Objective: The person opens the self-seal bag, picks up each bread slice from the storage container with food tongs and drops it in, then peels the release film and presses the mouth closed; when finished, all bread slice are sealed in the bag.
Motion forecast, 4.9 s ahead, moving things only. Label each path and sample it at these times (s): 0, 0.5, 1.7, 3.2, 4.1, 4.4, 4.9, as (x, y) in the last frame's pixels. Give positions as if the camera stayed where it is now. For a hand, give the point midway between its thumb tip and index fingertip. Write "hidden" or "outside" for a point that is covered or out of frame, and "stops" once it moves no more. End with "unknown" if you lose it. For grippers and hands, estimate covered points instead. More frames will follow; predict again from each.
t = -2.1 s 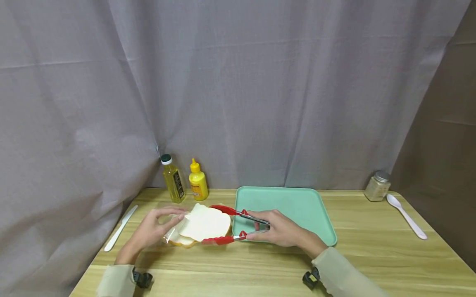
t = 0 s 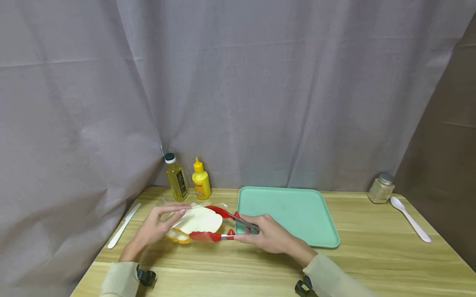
red and steel food tongs: (228, 226) (233, 230) (224, 230) (228, 222) (301, 219) (329, 214) (366, 221)
right hand: (243, 226) (246, 229) (236, 228) (240, 222) (309, 220) (337, 216) (379, 221)

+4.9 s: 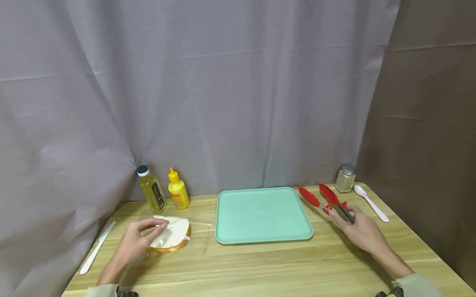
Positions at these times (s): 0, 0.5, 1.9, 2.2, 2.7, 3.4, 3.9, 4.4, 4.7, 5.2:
red and steel food tongs: (334, 210) (342, 218) (342, 223) stops
left hand: (176, 224) (178, 226) (181, 212) (201, 205) (212, 211) stops
right hand: (345, 209) (350, 218) (304, 200) (262, 205) (219, 211) (219, 214) stops

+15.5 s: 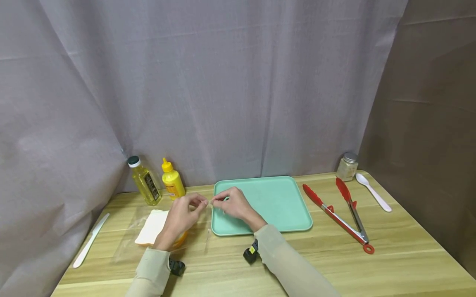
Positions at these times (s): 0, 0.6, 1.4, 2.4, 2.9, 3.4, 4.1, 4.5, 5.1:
thin clear release film strip: hidden hidden (206, 211) (204, 220) (209, 231) (220, 241) (233, 255) (241, 260) (257, 261)
left hand: (215, 202) (214, 202) (212, 201) (212, 201) (212, 201) (211, 202) (204, 200) (199, 196) (192, 193)
right hand: (221, 202) (219, 207) (223, 210) (221, 225) (232, 238) (245, 246) (269, 264) (280, 275) (300, 267)

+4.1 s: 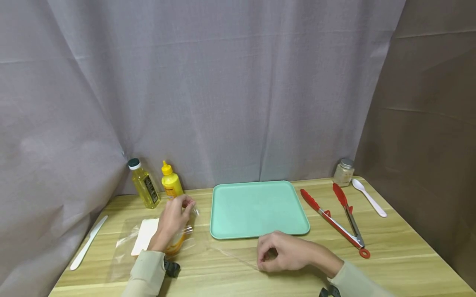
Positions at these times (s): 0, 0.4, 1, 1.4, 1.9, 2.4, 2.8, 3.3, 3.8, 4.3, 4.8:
clear self-seal bag: (156, 238) (156, 241) (157, 240) (161, 237) (162, 237) (163, 236) (163, 236) (163, 235) (165, 233) (179, 222) (228, 204)
white bread slice: (152, 236) (157, 236) (159, 236) (163, 233) (164, 233) (165, 234) (166, 233) (166, 233) (168, 231) (179, 225) (228, 216)
thin clear release film strip: (234, 257) (242, 263) (257, 264) (282, 255) stops
left hand: (203, 203) (198, 199) (192, 196) (197, 194) (201, 194) (196, 196) (196, 199) (195, 199) (189, 194) (184, 180) (204, 173)
right hand: (268, 267) (279, 278) (298, 270) (324, 243) (296, 230) (242, 240) (208, 250) (201, 236) (205, 232) (226, 217) (266, 184)

